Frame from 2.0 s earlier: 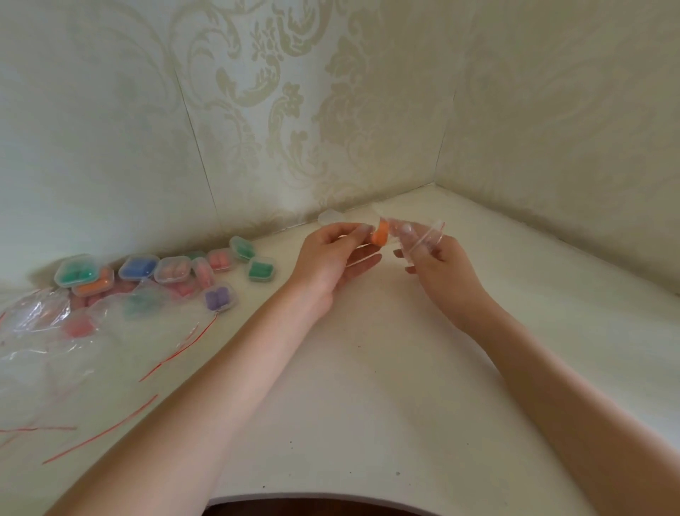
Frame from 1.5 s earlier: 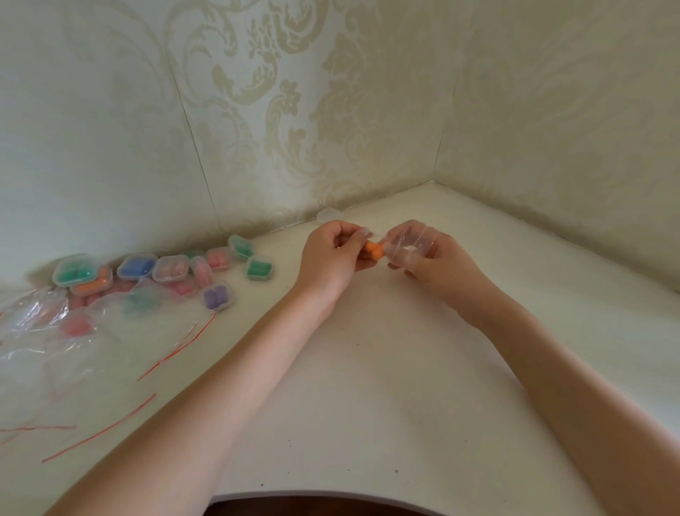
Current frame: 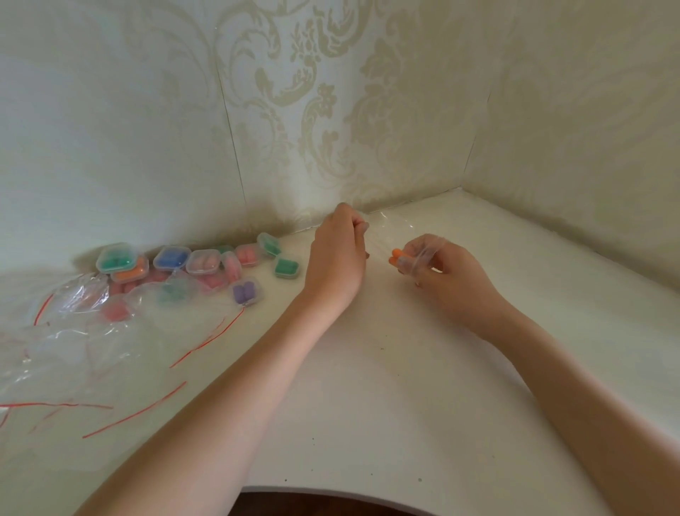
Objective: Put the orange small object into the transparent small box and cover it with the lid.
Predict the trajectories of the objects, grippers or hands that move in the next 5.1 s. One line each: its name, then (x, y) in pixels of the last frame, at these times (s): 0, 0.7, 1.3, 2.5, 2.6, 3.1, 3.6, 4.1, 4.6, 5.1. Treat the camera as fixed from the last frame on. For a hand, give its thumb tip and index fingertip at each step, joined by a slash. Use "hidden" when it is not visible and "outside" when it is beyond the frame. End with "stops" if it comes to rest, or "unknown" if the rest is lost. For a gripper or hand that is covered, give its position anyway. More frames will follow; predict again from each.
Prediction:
orange earplugs: (396, 256) (419, 241) hidden (417, 261) (413, 259) (431, 239) (400, 240) (394, 238) (382, 250) (380, 247)
small clear zip bag: (391, 240) (311, 254) hidden hidden hidden hidden hidden hidden hidden hidden
small transparent lidded box: (356, 218) (356, 218) (356, 218) (383, 235) (379, 233) (387, 239) (385, 236) (386, 235) (383, 246) (381, 247)
bunch of clear plastic bags: (90, 346) (90, 346) (8, 383) (101, 344) stops
left hand: (356, 219)/(362, 228) (258, 213)/(259, 203) (139, 264)/(137, 250) (381, 224)/(393, 237) (380, 226)/(392, 234) (389, 235)/(396, 238) (378, 233)/(393, 240) (387, 242)/(399, 245) (384, 250)/(399, 253) (380, 250)/(391, 250)
right hand: (396, 254)/(403, 269) (419, 240)/(429, 241) (425, 269)/(411, 287) (378, 237)/(377, 218) (378, 232)/(373, 215) (429, 215)/(404, 224) (379, 244)/(382, 237) (384, 242)/(393, 235) (386, 238)/(387, 237) (382, 243)/(389, 227)

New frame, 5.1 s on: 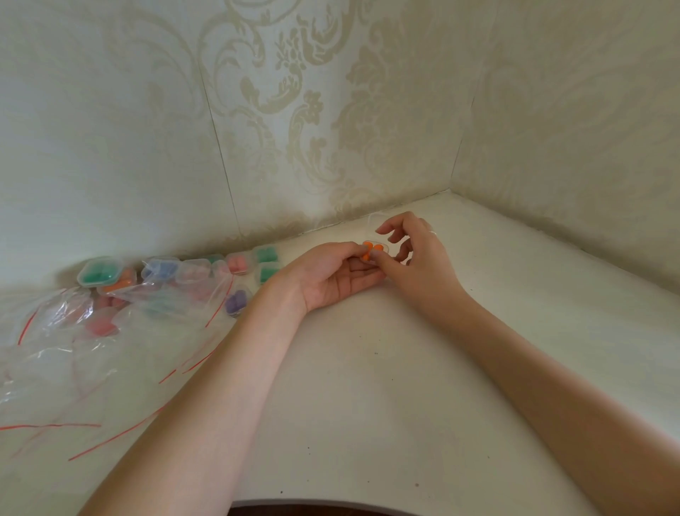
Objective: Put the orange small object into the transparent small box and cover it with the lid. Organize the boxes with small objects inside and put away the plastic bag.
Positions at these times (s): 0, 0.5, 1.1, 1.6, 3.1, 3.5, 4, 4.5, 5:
orange earplugs: (371, 251) (366, 254) hidden hidden (269, 306) stops
small transparent lidded box: (372, 251) (368, 250) (374, 250) hidden (269, 306) stops
bunch of clear plastic bags: (90, 360) (90, 360) (90, 360) (90, 360) (64, 362) (81, 356) (91, 376) (78, 348) (366, 210)
left hand: (372, 254)/(382, 254) (355, 233)/(381, 253) (376, 232)/(388, 249) (366, 209)/(355, 219) outside outside outside/(1, 394) outside (133, 315)/(84, 274)
right hand: (373, 247)/(379, 231) (391, 227)/(371, 229) (367, 252)/(369, 242) (327, 283)/(323, 279) outside outside outside outside (315, 217)/(320, 211)

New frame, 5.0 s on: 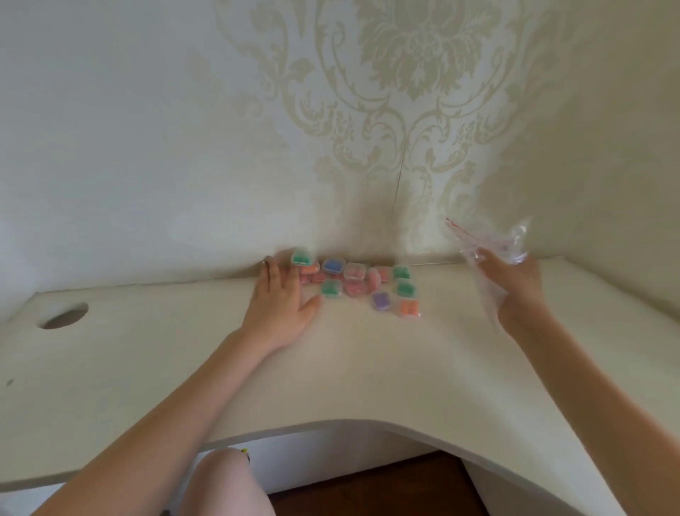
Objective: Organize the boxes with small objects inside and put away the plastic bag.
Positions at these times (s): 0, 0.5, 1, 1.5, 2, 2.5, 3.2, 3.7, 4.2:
orange earplugs: (409, 309) (409, 309) (415, 305) (421, 301) (426, 298) (427, 300) (428, 303) (428, 303) hidden
small transparent lidded box: (409, 309) (409, 309) (415, 305) (421, 302) (426, 299) (427, 300) (428, 303) (428, 303) hidden
bunch of clear plastic bags: (492, 255) (487, 275) (498, 279) (494, 280) (491, 281) (503, 291) (582, 323) outside outside
small box with green earplugs: (302, 257) (334, 263) (367, 269) (365, 270) (356, 278) (361, 276) (361, 276) hidden hidden
small box with orange earplugs: (308, 269) (348, 265) (391, 262) (390, 263) (384, 261) (397, 258) (410, 268) hidden hidden
small box with blue earplugs: (333, 266) (367, 261) (407, 258) (408, 260) (409, 260) (410, 261) (411, 261) (411, 261) hidden
small box with pale pink earplugs: (355, 272) (384, 273) hidden hidden hidden hidden hidden hidden hidden
small box with purple earplugs: (381, 301) (385, 303) hidden hidden hidden hidden (402, 315) (402, 315) hidden
small box with green earplugs: (331, 288) (344, 288) (357, 287) (370, 287) (372, 287) (375, 288) (385, 299) hidden hidden
left hand: (317, 290)/(290, 256) (383, 292)/(359, 244) (445, 304)/(431, 269) (432, 301)/(424, 297) (428, 296)/(415, 257) (457, 290)/(441, 243) (613, 268)/(601, 295) outside unknown
right hand: (466, 251)/(471, 247) (468, 273)/(476, 256) (486, 268)/(496, 268) (483, 270)/(487, 266) (481, 275)/(481, 274) (488, 276)/(478, 274) (575, 306)/(583, 292) outside unknown

